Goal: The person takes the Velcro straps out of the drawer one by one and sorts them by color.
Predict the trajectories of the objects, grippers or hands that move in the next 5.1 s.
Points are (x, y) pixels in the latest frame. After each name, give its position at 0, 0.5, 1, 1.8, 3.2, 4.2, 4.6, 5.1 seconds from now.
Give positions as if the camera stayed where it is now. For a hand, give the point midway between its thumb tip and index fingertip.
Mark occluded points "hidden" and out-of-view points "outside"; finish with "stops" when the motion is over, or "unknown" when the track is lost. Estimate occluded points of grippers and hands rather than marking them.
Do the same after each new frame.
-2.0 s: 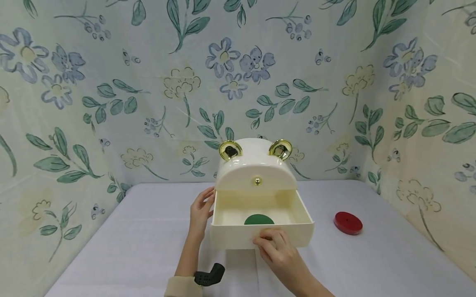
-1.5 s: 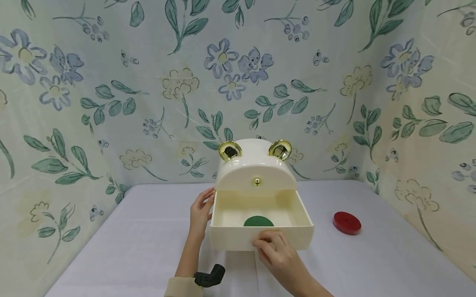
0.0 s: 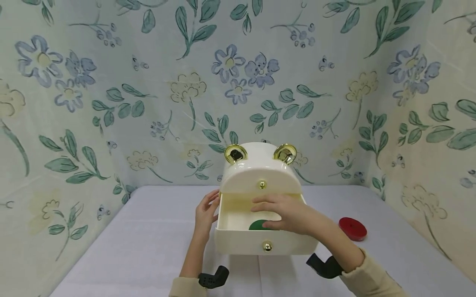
green Velcro strap roll: (262, 225) (262, 225) (264, 226) (262, 227) (291, 206) (334, 209) (344, 217) (354, 224)
right hand: (260, 220) (263, 235) (264, 237) (261, 240) (290, 212) (333, 216) (344, 221) (353, 225)

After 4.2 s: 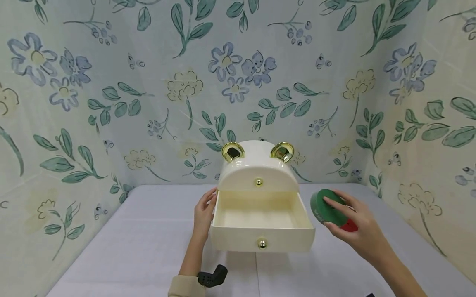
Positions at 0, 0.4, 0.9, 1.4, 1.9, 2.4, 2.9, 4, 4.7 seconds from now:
green Velcro strap roll: (329, 207) (340, 215) (351, 221) (358, 227) (362, 233) (363, 241) (363, 245) (364, 249) (365, 249)
right hand: (329, 214) (340, 219) (349, 223) (356, 228) (362, 234) (364, 241) (364, 245) (363, 247) (360, 233)

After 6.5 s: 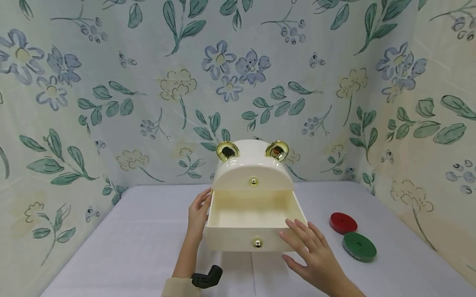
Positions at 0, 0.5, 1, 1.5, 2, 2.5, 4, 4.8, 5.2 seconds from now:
cream rectangular drawer with gold knob: (257, 232) (257, 232) (258, 230) (257, 224) (254, 213) (253, 206) (252, 201) stops
right hand: (287, 247) (275, 252) (272, 246) (268, 241) (265, 230) (262, 221) (255, 213) (253, 222) (253, 226)

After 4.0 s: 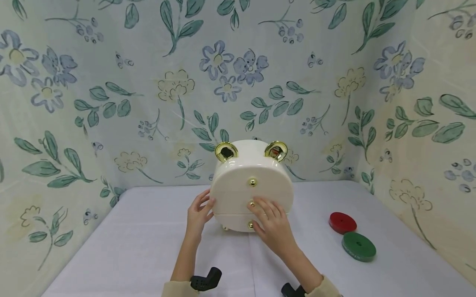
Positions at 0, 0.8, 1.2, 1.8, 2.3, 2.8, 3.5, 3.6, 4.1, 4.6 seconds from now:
right hand: (255, 214) (252, 223) (252, 227) (253, 231) (254, 231) (254, 229) (253, 227) (253, 227) (254, 229) (253, 236)

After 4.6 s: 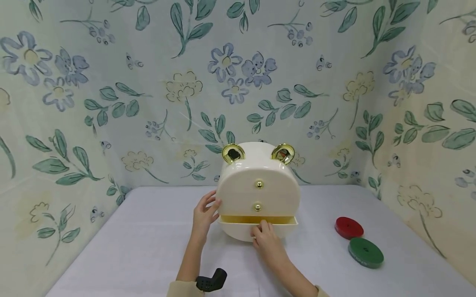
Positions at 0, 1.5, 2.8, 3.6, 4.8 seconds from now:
cream round-bottomed drawer with gold knob: (258, 229) (262, 255) (263, 263) stops
right hand: (259, 238) (265, 266) (266, 280) (263, 287) (262, 249)

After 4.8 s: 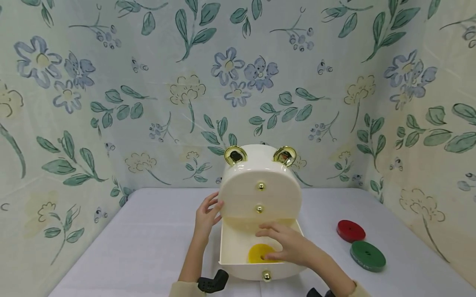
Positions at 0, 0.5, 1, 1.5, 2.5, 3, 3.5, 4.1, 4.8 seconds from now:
yellow Velcro strap roll: (262, 255) (262, 255) (262, 254) (261, 253) (263, 252) (269, 249) (277, 244) (292, 237) (311, 235)
right hand: (264, 248) (265, 255) (261, 258) (262, 260) (265, 259) (269, 257) (275, 253) (289, 246) (311, 244)

